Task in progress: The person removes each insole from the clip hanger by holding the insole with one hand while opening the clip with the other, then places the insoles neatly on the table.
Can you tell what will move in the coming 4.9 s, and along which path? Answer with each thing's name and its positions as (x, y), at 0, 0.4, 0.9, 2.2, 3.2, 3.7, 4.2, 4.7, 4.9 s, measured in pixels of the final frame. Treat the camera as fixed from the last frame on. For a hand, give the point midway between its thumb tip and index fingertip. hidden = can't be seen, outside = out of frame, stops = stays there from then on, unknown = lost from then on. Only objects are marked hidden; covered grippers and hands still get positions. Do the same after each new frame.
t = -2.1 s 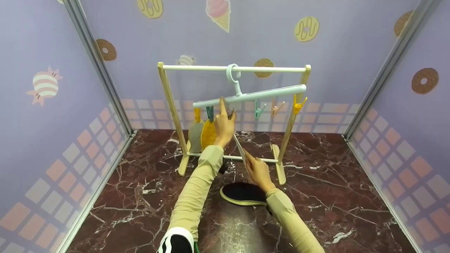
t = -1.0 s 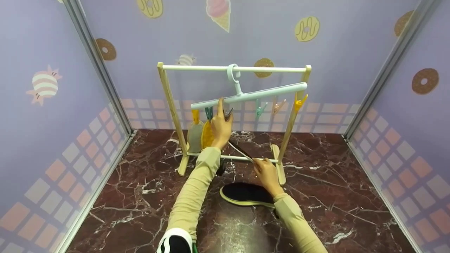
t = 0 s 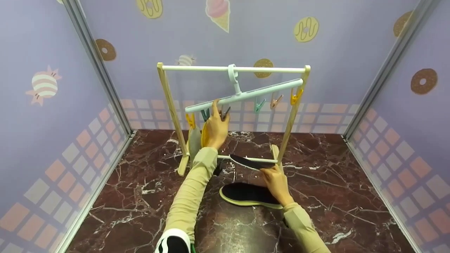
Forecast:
black insole: (254, 165) (254, 168) (255, 173) (252, 185) (251, 189) stops
left hand: (221, 103) (218, 104) (217, 105) (211, 107) stops
right hand: (259, 168) (259, 172) (259, 176) (253, 186) (251, 189) (249, 194) (250, 194) (252, 192) (253, 190)

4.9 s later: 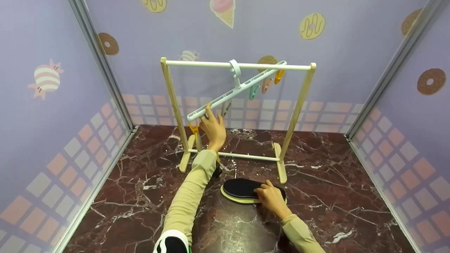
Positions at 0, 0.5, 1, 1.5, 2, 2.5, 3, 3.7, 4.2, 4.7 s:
yellow insole with grey back: (218, 160) (218, 160) (218, 160) (218, 160) (218, 160) (232, 151) (234, 150) (232, 151) stops
right hand: (254, 188) (255, 186) (251, 182) (247, 174) (243, 167) (238, 161) (233, 157) (230, 149) stops

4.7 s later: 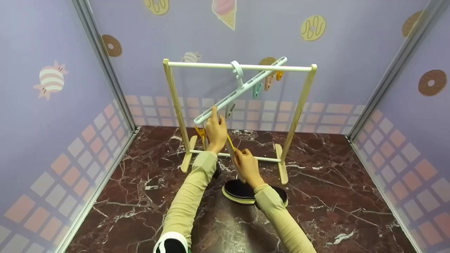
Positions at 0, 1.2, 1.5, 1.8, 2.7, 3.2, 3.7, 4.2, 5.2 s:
yellow insole with grey back: (232, 153) (235, 155) (237, 155) (241, 156) (252, 160) (255, 165) (256, 171) (254, 176) (250, 183)
right hand: (232, 149) (235, 153) (240, 154) (243, 155) (251, 160) (254, 162) (252, 167) (250, 173) (248, 182)

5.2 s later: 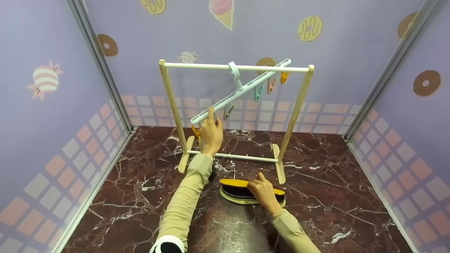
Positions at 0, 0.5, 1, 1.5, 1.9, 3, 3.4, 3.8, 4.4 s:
left hand: (214, 110) (214, 110) (214, 110) (214, 110) (214, 110) (207, 110) (197, 111) (193, 112) (199, 115)
right hand: (246, 183) (244, 187) (245, 189) (244, 190) stops

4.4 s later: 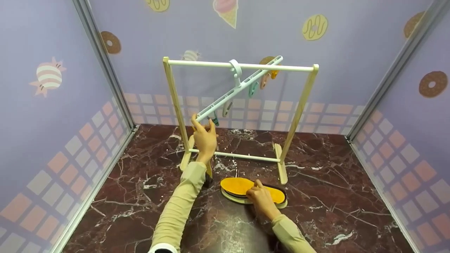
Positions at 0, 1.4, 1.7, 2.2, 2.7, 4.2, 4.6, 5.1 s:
yellow insole with grey back: (209, 167) (209, 167) (209, 167) (209, 167) (209, 167) (209, 167) (209, 167) (216, 173)
left hand: (202, 114) (195, 119) (194, 119) (194, 119) (194, 121) (198, 126) stops
right hand: (245, 193) (245, 192) (245, 191) (243, 183) (237, 170) (220, 155) (215, 156) (213, 156)

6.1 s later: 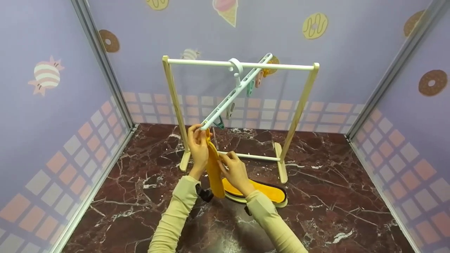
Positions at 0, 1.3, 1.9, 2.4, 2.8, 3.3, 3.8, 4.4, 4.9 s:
yellow insole with grey back: (215, 170) (224, 170) (233, 170) (240, 173) (247, 173) stops
left hand: (201, 126) (202, 126) (195, 123) (190, 120) (185, 118) (183, 120) (186, 124) (206, 135) (211, 138)
right hand: (216, 155) (225, 156) (232, 155) (239, 155) (244, 155) (245, 155) (246, 155) (241, 157) (238, 161)

